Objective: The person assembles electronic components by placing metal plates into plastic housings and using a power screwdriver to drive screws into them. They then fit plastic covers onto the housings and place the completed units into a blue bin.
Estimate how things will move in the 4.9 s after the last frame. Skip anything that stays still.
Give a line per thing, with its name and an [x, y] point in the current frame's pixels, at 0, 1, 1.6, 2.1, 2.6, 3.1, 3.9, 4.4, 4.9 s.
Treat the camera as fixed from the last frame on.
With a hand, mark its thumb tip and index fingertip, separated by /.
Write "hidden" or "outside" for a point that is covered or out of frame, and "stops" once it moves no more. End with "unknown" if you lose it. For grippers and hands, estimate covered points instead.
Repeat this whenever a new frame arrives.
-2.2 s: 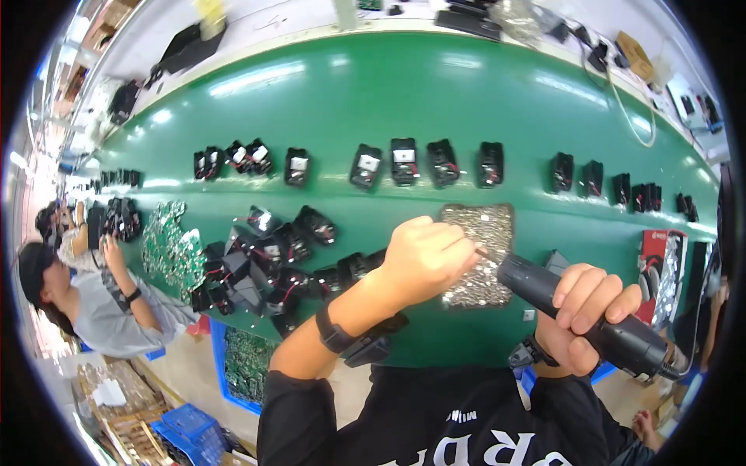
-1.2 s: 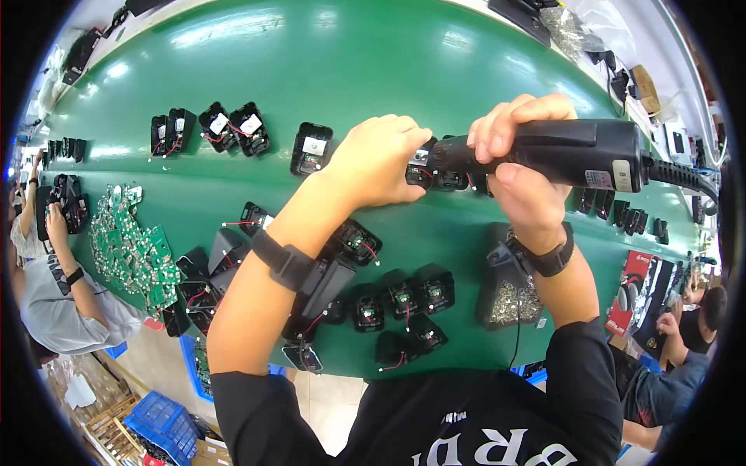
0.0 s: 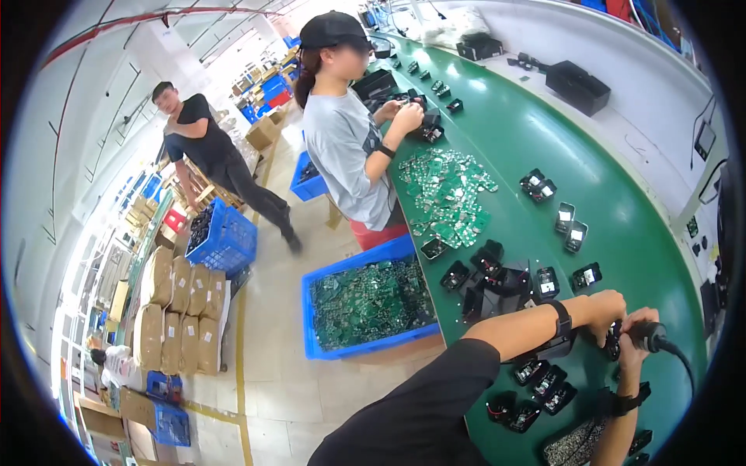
black power screwdriver: [643, 336] hidden hidden hidden hidden [648, 374] [648, 354] [621, 345] hidden
left hand: [599, 343]/[611, 329] [540, 431]/[541, 430] [545, 441]/[549, 436] [549, 430]/[543, 431] [540, 464]/[547, 456] [578, 346]/[610, 322] [580, 345]/[606, 322] [581, 331]/[599, 316] [577, 372]/[615, 351]
right hand: [624, 326]/[634, 319] outside unknown

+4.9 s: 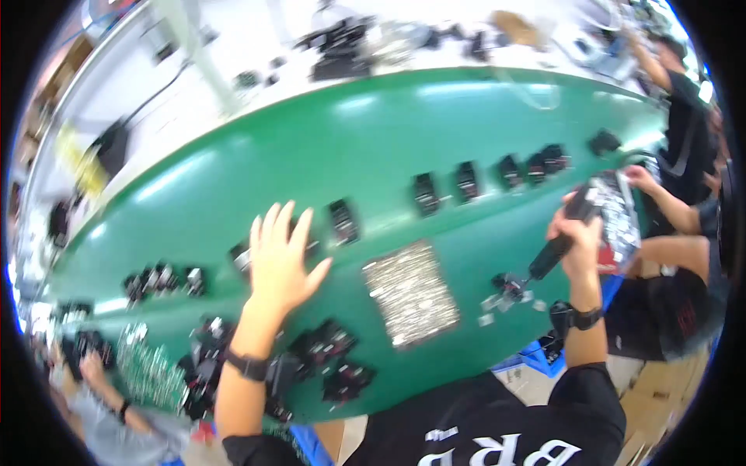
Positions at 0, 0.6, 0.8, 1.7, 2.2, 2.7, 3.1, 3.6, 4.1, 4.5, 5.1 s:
black power screwdriver: [563, 236] [563, 211] [566, 199] [546, 212] [544, 215] [555, 216] stops
black housing with circuit board: [342, 221] [306, 216] [308, 215] [519, 227] [556, 207] stops
black housing with circuit board: hidden hidden hidden [456, 228] [454, 229] [453, 230] [451, 231] [458, 257] [498, 230] [501, 219] [501, 219]
black housing with circuit board: [425, 193] [425, 193] [425, 193] [425, 193] [425, 193] [425, 193] [425, 193] [425, 193] [425, 193] [452, 204] [495, 236]
left hand: [319, 263]/[302, 211] [297, 227]/[289, 195] [294, 223]/[288, 194] [493, 251]/[501, 213] [498, 246]/[512, 200] [448, 243]/[454, 207] [446, 248]/[457, 210] [452, 278]/[459, 247] [501, 239]/[487, 222] [462, 235]/[450, 192] [483, 256]/[485, 209]
right hand: [556, 225]/[560, 198] [559, 202]/[558, 189] [562, 187]/[563, 176] [546, 197]/[533, 187] [545, 206]/[532, 192] [557, 201]/[545, 189] stops

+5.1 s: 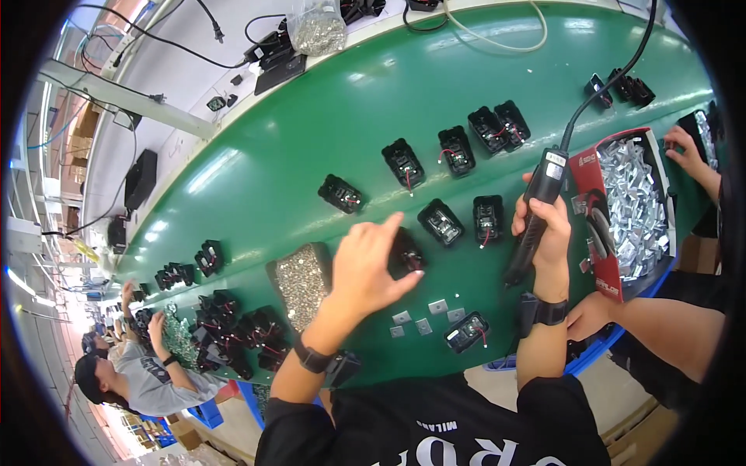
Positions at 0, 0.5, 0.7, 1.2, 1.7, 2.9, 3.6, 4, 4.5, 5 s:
black power screwdriver: [535, 216] [538, 215] [538, 220] [590, 265] [614, 270] [616, 274] [613, 301] [616, 291] [611, 292] [609, 283]
black housing with circuit board: [404, 250] [493, 222] stops
black housing with circuit board: [340, 193] [343, 200] [376, 205] [401, 232] [425, 258] stops
black housing with circuit board: [403, 163] [403, 163] [403, 163] [403, 163] [486, 166] hidden [449, 227] stops
black housing with circuit board: [456, 150] [456, 150] [456, 150] [456, 150] hidden [567, 115] stops
black housing with circuit board: [487, 129] [487, 129] [487, 129] [487, 129] [487, 129] [487, 129] [494, 133] [500, 129] [509, 131] [517, 132]
black housing with circuit board: [512, 123] [512, 123] [512, 123] [512, 123] [512, 123] [512, 123] [512, 123] [512, 123] [530, 118] [545, 129]
left hand: [406, 270]/[397, 214] [349, 216]/[333, 177] [396, 230]/[379, 173] [492, 209]/[515, 167] [482, 187]/[489, 134] [567, 135]/[558, 80] [474, 165]/[468, 112] [488, 158]/[468, 114] [521, 143]/[513, 83] [495, 160]/[492, 97]
right hand: [536, 200]/[524, 176] [547, 198]/[527, 174] [548, 205]/[529, 179] [587, 304]/[565, 244] [599, 320]/[590, 271] [593, 327]/[579, 294] [591, 353]/[565, 334] [591, 346]/[563, 321] [587, 347]/[560, 320] [582, 337]/[551, 307]

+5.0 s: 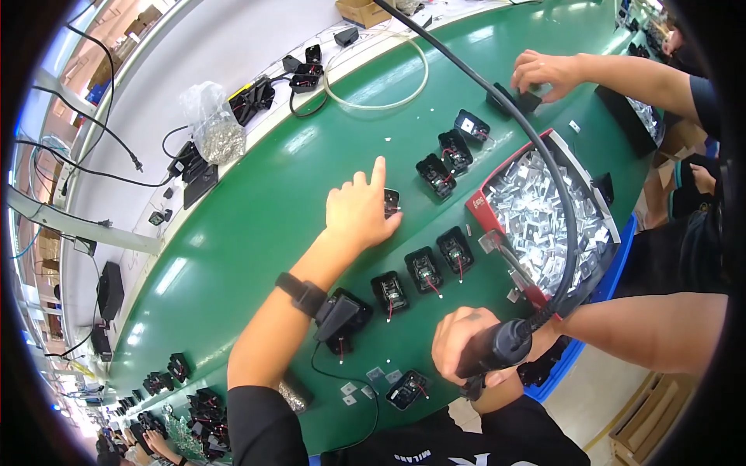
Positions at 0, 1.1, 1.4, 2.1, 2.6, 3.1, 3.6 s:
black power screwdriver: [490, 351] [493, 327] [471, 311] [474, 280] [475, 242] [501, 263] [443, 319]
black housing with circuit board: [338, 341] [344, 332] [352, 328] hidden hidden hidden hidden
black housing with circuit board: [388, 204] [364, 247] [364, 247] hidden hidden hidden hidden
bunch of black housings: hidden [246, 418] [246, 418] [246, 418] [242, 411] [241, 409] [228, 421]
left hand: [397, 220]/[378, 159] [352, 348]/[335, 308] [370, 328]/[332, 285] [297, 417]/[257, 417] [276, 411]/[237, 399] [271, 411]/[244, 405] [264, 423]/[226, 418]
right hand: [498, 385]/[452, 369] [506, 367]/[459, 353] [488, 352]/[439, 330] [489, 296]/[454, 254] [461, 270]/[465, 249] [489, 267]/[506, 241] [245, 428]/[221, 401]

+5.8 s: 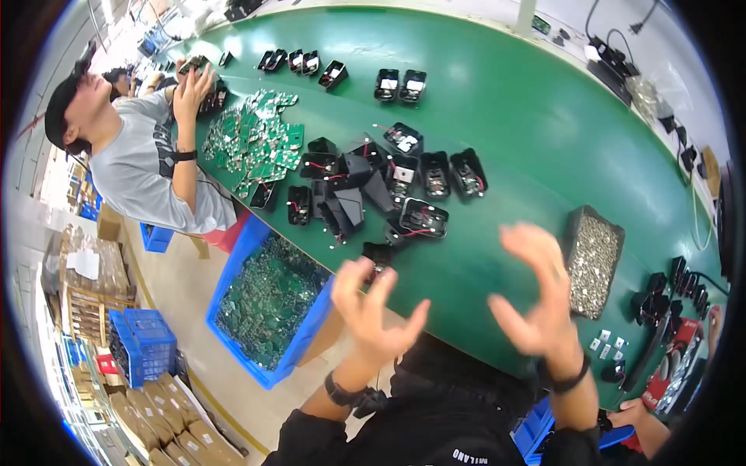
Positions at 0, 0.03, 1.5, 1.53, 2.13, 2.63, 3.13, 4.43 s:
bunch of black housings: [414, 198] [414, 198] [462, 286] [466, 288] [582, 411] [573, 434] [568, 414] hidden
bunch of black housings: [323, 189] [323, 189] [323, 189] [323, 189] hidden hidden hidden [292, 193]
left hand: [433, 313]/[410, 287] [420, 300]/[381, 265] [467, 332]/[445, 291] [469, 335]/[448, 294] [534, 449]/[564, 430] [566, 436]/[583, 424] [561, 414]/[567, 405] [284, 227]/[267, 213]
right hand: [509, 318]/[522, 265] [486, 286]/[494, 223] [484, 315]/[482, 282] [488, 318]/[482, 284] [559, 452]/[572, 419] [562, 446]/[568, 434] [589, 419]/[594, 418] [316, 200]/[305, 155]

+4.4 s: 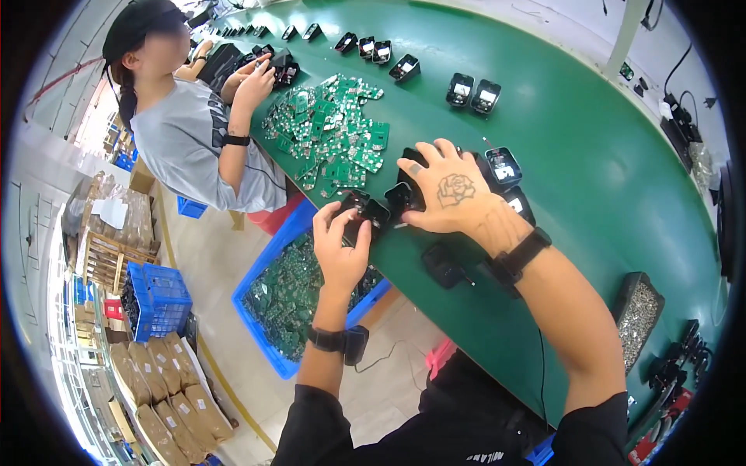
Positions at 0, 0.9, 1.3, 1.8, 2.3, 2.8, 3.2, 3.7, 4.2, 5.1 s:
bunch of black housings: [390, 200] [439, 223] [452, 205] [626, 316] outside outside hidden hidden hidden hidden
small bunch of black housings: hidden hidden hidden hidden hidden hidden hidden [483, 262] [488, 248] [548, 327]
left hand: [368, 229]/[353, 211] [463, 263]/[427, 205] [467, 227]/[444, 179] [599, 351]/[630, 344] outside outside/[586, 450] outside [502, 334]/[523, 300] [490, 276]/[489, 229] [529, 350]/[540, 311]
right hand: [414, 214]/[409, 163] [451, 213]/[450, 194] [469, 185]/[470, 172] [641, 343]/[641, 302] outside outside/[565, 463] [576, 462]/[579, 463] [598, 412]/[608, 404] [530, 238]/[519, 181] [595, 353]/[600, 287]

